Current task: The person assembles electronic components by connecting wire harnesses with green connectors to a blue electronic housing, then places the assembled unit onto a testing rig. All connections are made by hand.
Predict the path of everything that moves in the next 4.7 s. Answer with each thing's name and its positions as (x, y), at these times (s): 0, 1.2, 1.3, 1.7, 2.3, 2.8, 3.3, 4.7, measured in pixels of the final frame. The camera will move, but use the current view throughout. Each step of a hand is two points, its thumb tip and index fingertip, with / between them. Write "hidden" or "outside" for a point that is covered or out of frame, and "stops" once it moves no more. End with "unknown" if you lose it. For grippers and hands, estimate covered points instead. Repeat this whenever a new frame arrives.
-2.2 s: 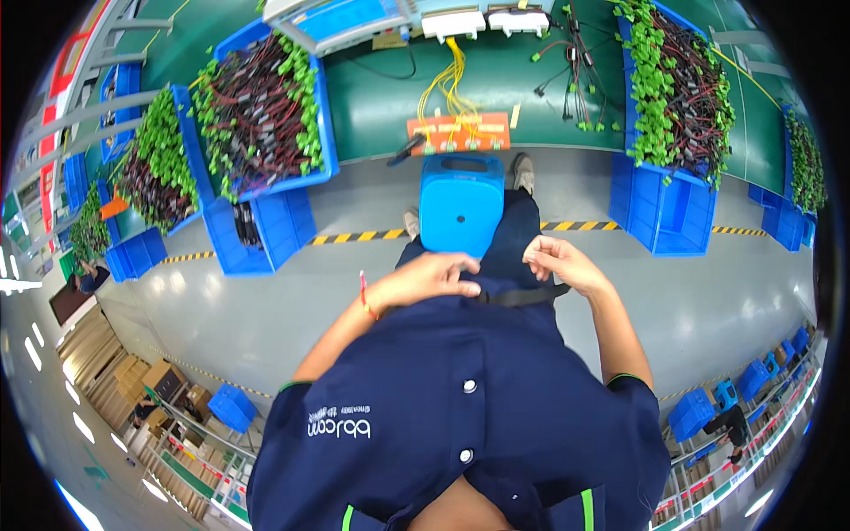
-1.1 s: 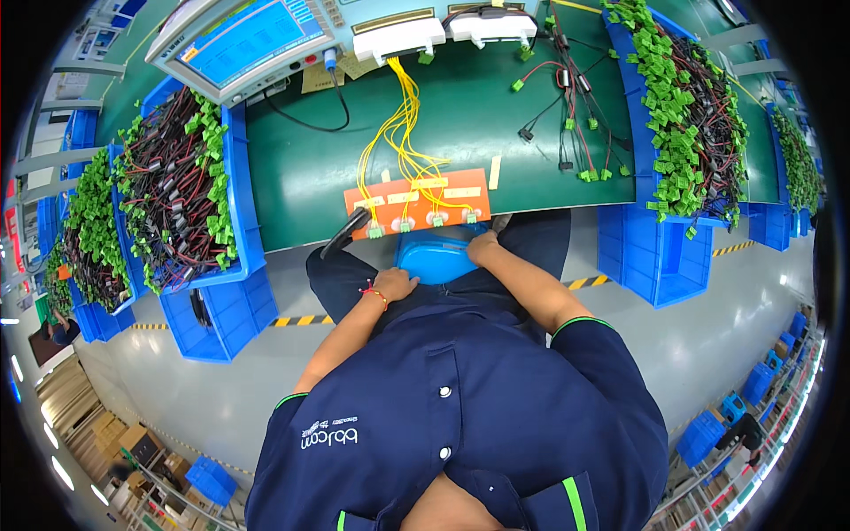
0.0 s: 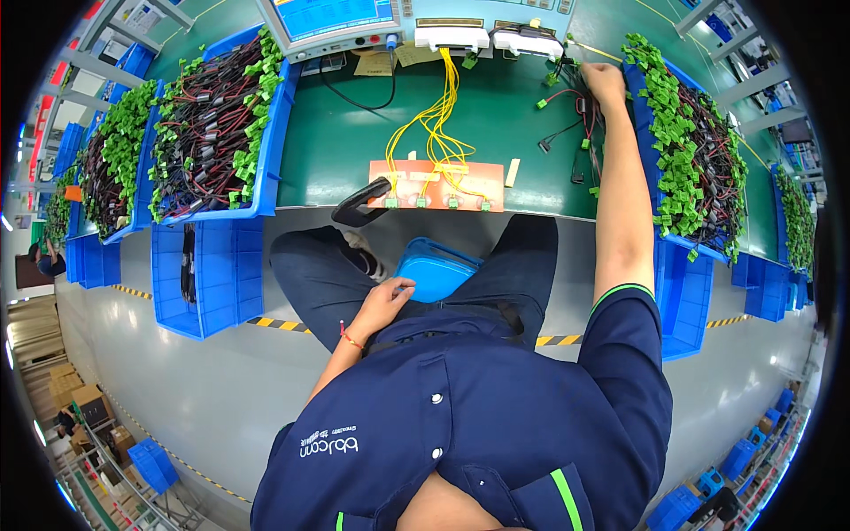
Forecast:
wire harness with green connectors: (587, 113) (714, 139) (690, 154) (570, 286) (424, 256) (413, 261) (411, 259) (422, 274)
left hand: (411, 291)/(412, 284) (478, 275)/(484, 274) (481, 278)/(488, 275) (490, 259)/(491, 206) (395, 232)/(412, 232) (389, 224)/(408, 246) (392, 220)/(407, 233) (430, 281)/(434, 265)
right hand: (581, 64)/(589, 70) (730, 108)/(723, 74) (701, 125)/(693, 93) (581, 289)/(561, 271) (448, 251)/(443, 244) (428, 237)/(422, 237) (428, 224)/(421, 227) (469, 236)/(467, 230)

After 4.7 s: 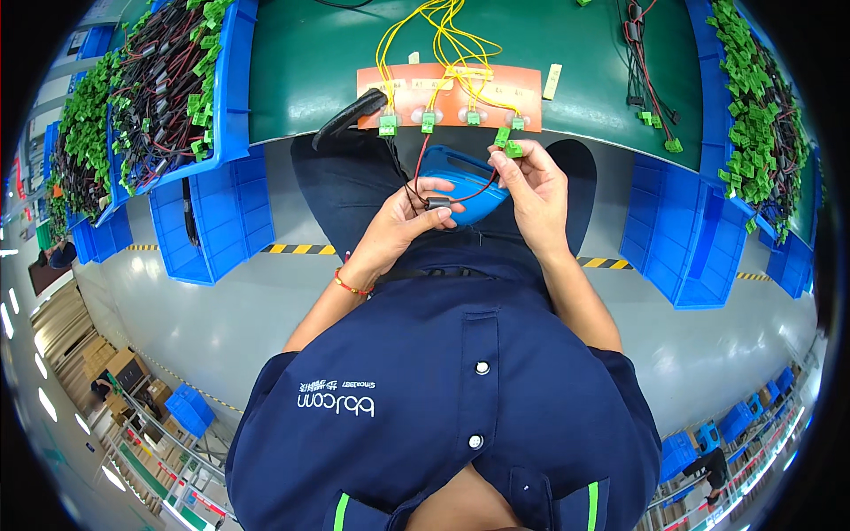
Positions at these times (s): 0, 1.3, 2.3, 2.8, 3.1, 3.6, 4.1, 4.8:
wire harness with green connectors: (437, 200) (442, 167) (446, 176) (440, 170) (440, 170) (448, 193) (465, 222) (401, 195)
wire harness with green connectors: (632, 33) (632, 33) (632, 33) (632, 33) (632, 33) (632, 33) (632, 33) (730, 74)
left hand: (447, 211)/(452, 190) (451, 220)/(454, 219) (473, 205)/(499, 219) (444, 179)/(473, 185) (407, 175)/(415, 175) (416, 131)/(443, 142) (451, 213)/(467, 228) (425, 172)/(465, 193)
right hand: (496, 159)/(494, 150) (509, 168)/(503, 144) (518, 149)/(499, 150) (544, 203)/(519, 203) (519, 184)/(500, 184) (501, 171)/(501, 155) (515, 235)/(513, 220) (729, 61)/(731, 55)

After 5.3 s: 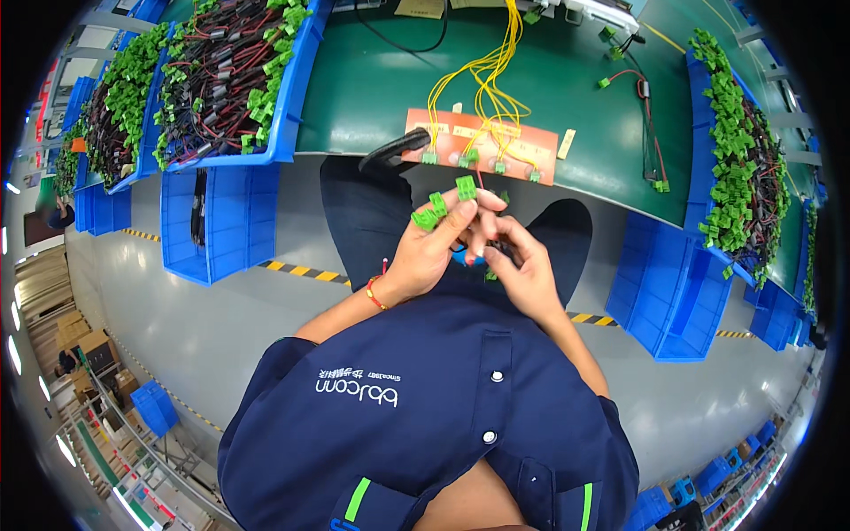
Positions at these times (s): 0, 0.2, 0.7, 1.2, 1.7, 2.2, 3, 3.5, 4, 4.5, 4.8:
wire harness with green connectors: (430, 219) (411, 213) (401, 197) (403, 206) (431, 224) (429, 235) (423, 239) (421, 236) (427, 252) (439, 264) (442, 262)
wire harness with green connectors: (489, 242) (468, 239) (436, 220) (437, 220) (446, 215) (465, 236) (455, 241) (454, 240) (447, 232) (450, 238) (471, 191)
left hand: (465, 197)/(494, 200) (440, 194)/(464, 208) (428, 179)/(448, 189) (426, 200)/(437, 196) (445, 224)/(458, 210) (464, 250)/(470, 240) (454, 252)/(454, 245) (450, 245)/(453, 239) (450, 249)/(463, 250) (466, 264)/(473, 263) (464, 258)/(470, 252)
right hand: (490, 249)/(485, 231) (499, 222)/(502, 210) (467, 197)/(460, 188) (463, 188)/(453, 185) (477, 186)/(465, 188) (509, 220)/(490, 229) (547, 219)/(532, 189) (517, 210)/(497, 202) (493, 192)/(473, 192) (503, 185)/(478, 188) (538, 216)/(527, 191)

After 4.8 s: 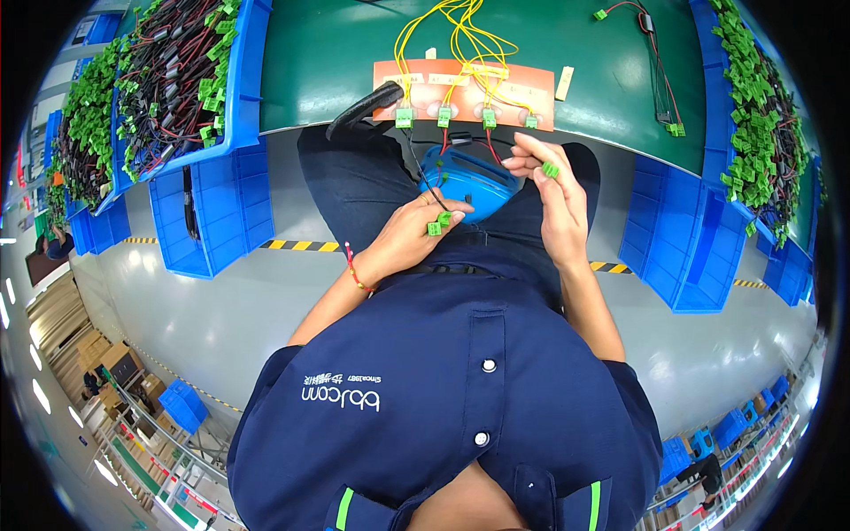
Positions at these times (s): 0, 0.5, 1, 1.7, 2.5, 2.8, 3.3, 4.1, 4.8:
wire harness with green connectors: (438, 223) (441, 222) (430, 216) (398, 188) (419, 185) (373, 181) (370, 153) (456, 150) (443, 188)
wire harness with green connectors: (458, 142) (450, 187) (453, 167) (453, 157) (455, 171) (451, 166) (454, 168) (485, 166) (460, 164)
left hand: (462, 216)/(468, 208) (478, 220)/(493, 231) (473, 215)/(491, 223) (420, 166)/(444, 167) (446, 175)/(465, 180) (398, 160)/(405, 161) (395, 131)/(405, 135) (487, 131)/(490, 159) (473, 176)/(476, 192)
right hand: (540, 165)/(524, 136) (523, 147)/(498, 149) (511, 196)/(496, 166) (510, 215)/(501, 186) (538, 219)/(517, 204) (541, 199)/(527, 190) (547, 182)/(533, 178) unknown

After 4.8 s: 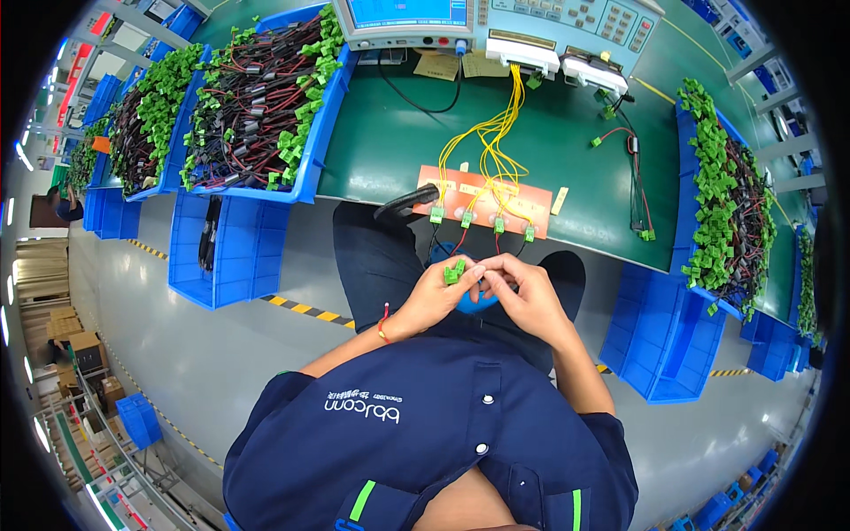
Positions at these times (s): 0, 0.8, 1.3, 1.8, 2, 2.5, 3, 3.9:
wire harness with green connectors: (454, 273) (425, 271) (427, 264) (419, 264) (386, 244) (427, 236) (430, 278) (443, 277)
wire harness with green connectors: (471, 256) (467, 257) (464, 257) (466, 257) (465, 264) (463, 270) (452, 269) (461, 256)
wire harness with green connectors: (632, 145) (632, 145) (632, 145) (632, 145) (632, 145) (632, 145) (637, 144) (491, 281)
left hand: (480, 267)/(479, 281) (459, 270)/(460, 273) (460, 266)/(461, 270) (443, 250)/(457, 259) (402, 223)/(424, 225) (455, 231)/(464, 249) (469, 279)/(487, 285) (483, 265)/(496, 263)
right hand: (491, 274)/(481, 272) (604, 49)/outside (603, 139)/(594, 113) (515, 253)/(514, 241) (508, 239)/(493, 236) (473, 301)/(469, 300) (631, 139)/(646, 119) (473, 297)/(472, 276)

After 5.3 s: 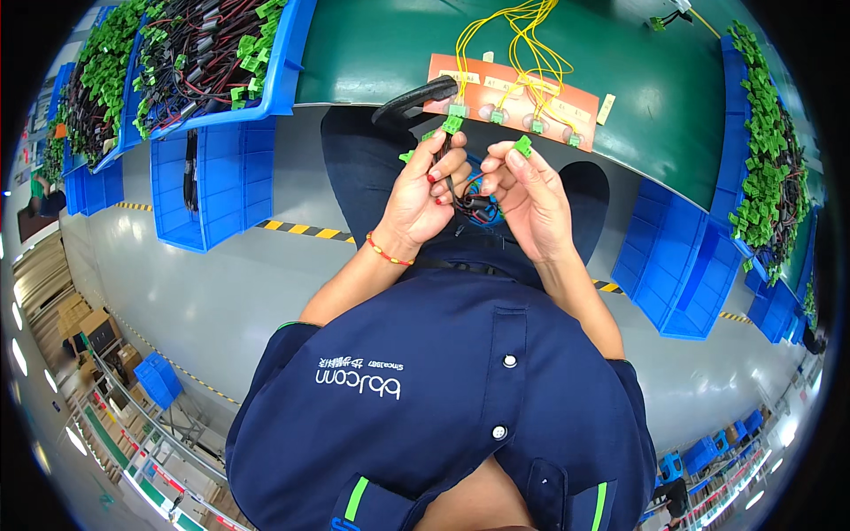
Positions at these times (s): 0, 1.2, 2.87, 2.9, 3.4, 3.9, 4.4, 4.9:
wire harness with green connectors: (412, 157) (420, 200) (420, 207) (421, 207) (434, 212) stops
wire harness with green connectors: (433, 143) (439, 186) (437, 198) (438, 198) (451, 204) stops
wire harness with green connectors: (467, 203) (467, 178) (475, 187) (475, 187) (485, 183) (485, 181) (476, 166) (473, 166)
left hand: (437, 132)/(457, 142) (456, 194)/(455, 201) (458, 209)/(464, 209) (456, 209)/(462, 208) (466, 213)/(473, 210) (464, 214)/(470, 209) (464, 211)/(468, 212) (471, 213)/(476, 216)
right hand: (521, 154)/(497, 146) (490, 143)/(469, 147) (556, 162)/(522, 164) (560, 164)/(526, 166) (576, 165)/(543, 167) (591, 188)/(561, 180) (531, 157)/(502, 165) (535, 153)/(500, 154)

